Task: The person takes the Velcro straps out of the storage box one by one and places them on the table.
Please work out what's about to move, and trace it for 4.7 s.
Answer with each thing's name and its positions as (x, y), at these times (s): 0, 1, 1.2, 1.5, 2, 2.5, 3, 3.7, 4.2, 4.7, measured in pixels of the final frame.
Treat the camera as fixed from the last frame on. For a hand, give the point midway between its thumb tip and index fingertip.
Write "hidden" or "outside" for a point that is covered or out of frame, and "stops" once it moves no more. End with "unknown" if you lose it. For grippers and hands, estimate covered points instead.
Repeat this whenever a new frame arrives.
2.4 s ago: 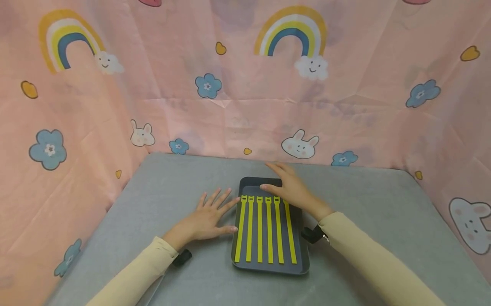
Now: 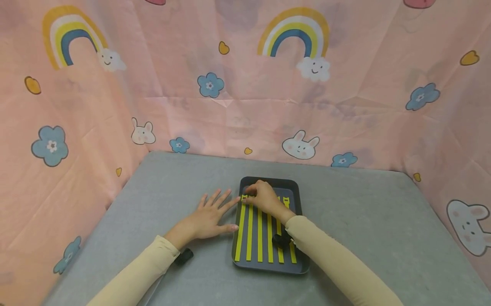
yellow Velcro strap: (241, 228) (241, 228) (241, 228) (241, 228) (241, 227) (241, 226) (243, 220) (244, 210) (251, 190) (268, 178)
right hand: (250, 196) (250, 198) (250, 198) (250, 198) (251, 200) (251, 198) (253, 191) (255, 182) (262, 166) (284, 152)

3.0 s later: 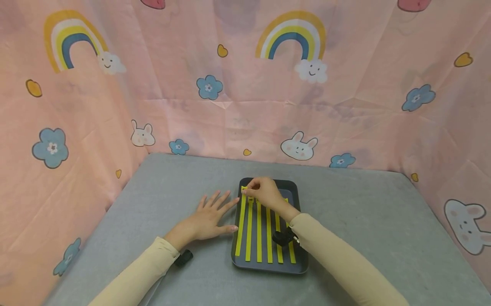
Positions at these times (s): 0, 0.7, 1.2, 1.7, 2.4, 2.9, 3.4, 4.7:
yellow Velcro strap: (242, 221) (243, 210) (250, 191) (267, 178) (307, 178) (323, 191) (326, 208) (328, 226)
right hand: (252, 192) (254, 182) (260, 167) (282, 153) (325, 151) (338, 164) (338, 180) (333, 195)

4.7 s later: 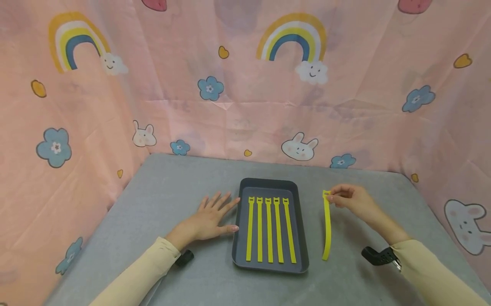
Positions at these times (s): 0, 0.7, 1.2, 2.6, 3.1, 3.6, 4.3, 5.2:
yellow Velcro strap: (328, 226) (318, 224) (317, 228) (318, 230) (318, 230) (321, 233) (323, 238) (323, 238)
right hand: (333, 195) (327, 195) (322, 199) (321, 200) (321, 201) (322, 201) (323, 199) (314, 189)

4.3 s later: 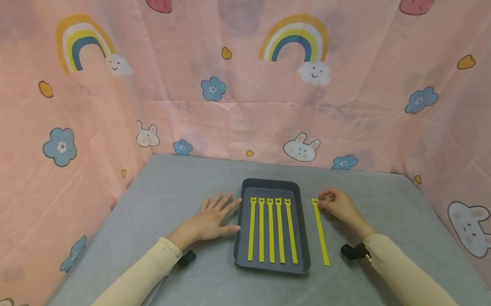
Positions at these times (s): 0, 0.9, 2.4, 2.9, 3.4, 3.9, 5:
right hand: (325, 199) (316, 189) (287, 187) (273, 187) (264, 191) (261, 196) (259, 199)

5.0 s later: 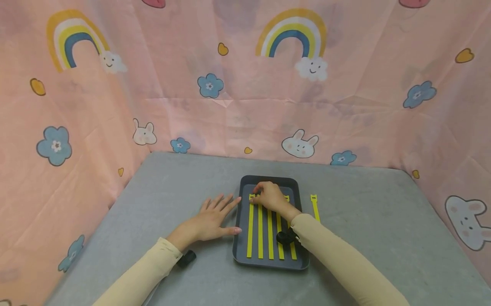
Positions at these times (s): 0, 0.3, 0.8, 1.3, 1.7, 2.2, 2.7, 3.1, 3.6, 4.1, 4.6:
yellow Velcro strap: (250, 225) (250, 226) (248, 225) (248, 225) (247, 223) (247, 220) (247, 217) (249, 213) (248, 208) (250, 203) (255, 198)
right hand: (258, 196) (258, 197) (258, 198) (258, 199) (257, 196) (256, 193) (255, 187) (256, 182) (255, 178) (257, 173) (264, 167)

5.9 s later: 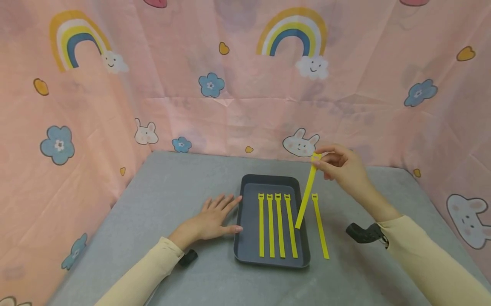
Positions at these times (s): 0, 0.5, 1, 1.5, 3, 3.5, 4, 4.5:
yellow Velcro strap: (308, 191) (319, 196) (332, 198) (339, 204) (340, 224) (338, 225) (335, 225) (332, 226)
right hand: (320, 158) (329, 163) (341, 166) (346, 170) (341, 187) (339, 189) (336, 191) (333, 192)

